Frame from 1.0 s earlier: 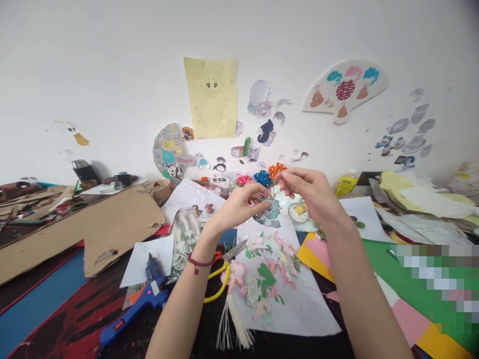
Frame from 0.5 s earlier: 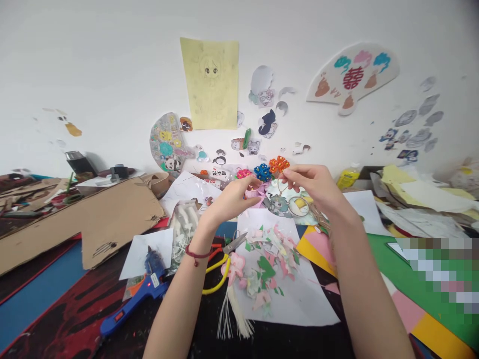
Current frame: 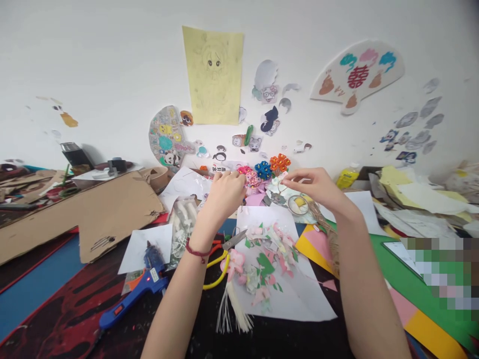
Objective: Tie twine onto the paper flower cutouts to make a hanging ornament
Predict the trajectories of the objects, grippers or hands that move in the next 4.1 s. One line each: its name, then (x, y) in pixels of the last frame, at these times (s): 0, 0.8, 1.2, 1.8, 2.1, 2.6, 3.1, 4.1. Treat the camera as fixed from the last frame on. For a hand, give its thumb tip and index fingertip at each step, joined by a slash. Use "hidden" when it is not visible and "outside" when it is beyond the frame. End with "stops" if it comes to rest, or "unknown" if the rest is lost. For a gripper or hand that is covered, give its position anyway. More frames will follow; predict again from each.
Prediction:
green cartoon paper cutout with twine loop: (276, 201) (280, 215) (277, 208) (267, 206) (260, 190) (277, 174) (276, 171) (278, 158)
left hand: (242, 186)/(244, 186) (245, 188)/(245, 194) (282, 204)/(279, 193) (276, 192)/(274, 195) (267, 176)/(264, 178) (233, 156)/(238, 160) (198, 153)/(203, 161) (270, 180)/(270, 186)
right hand: (284, 182)/(284, 184) (289, 187)/(288, 190) (286, 183)/(285, 187) (290, 173)/(284, 166) (265, 193)/(266, 192) (275, 181)/(279, 187) (281, 175)/(284, 173) (283, 165)/(283, 164)

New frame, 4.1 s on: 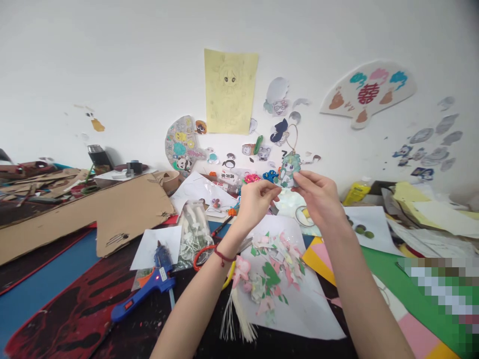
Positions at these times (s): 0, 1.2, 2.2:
green cartoon paper cutout with twine loop: (289, 169) (372, 151) (317, 166)
left hand: (280, 189)/(279, 195) (222, 183)/(234, 173) (232, 180)/(237, 176)
right hand: (293, 175)/(293, 174) (368, 164)/(380, 169) (322, 171)/(327, 170)

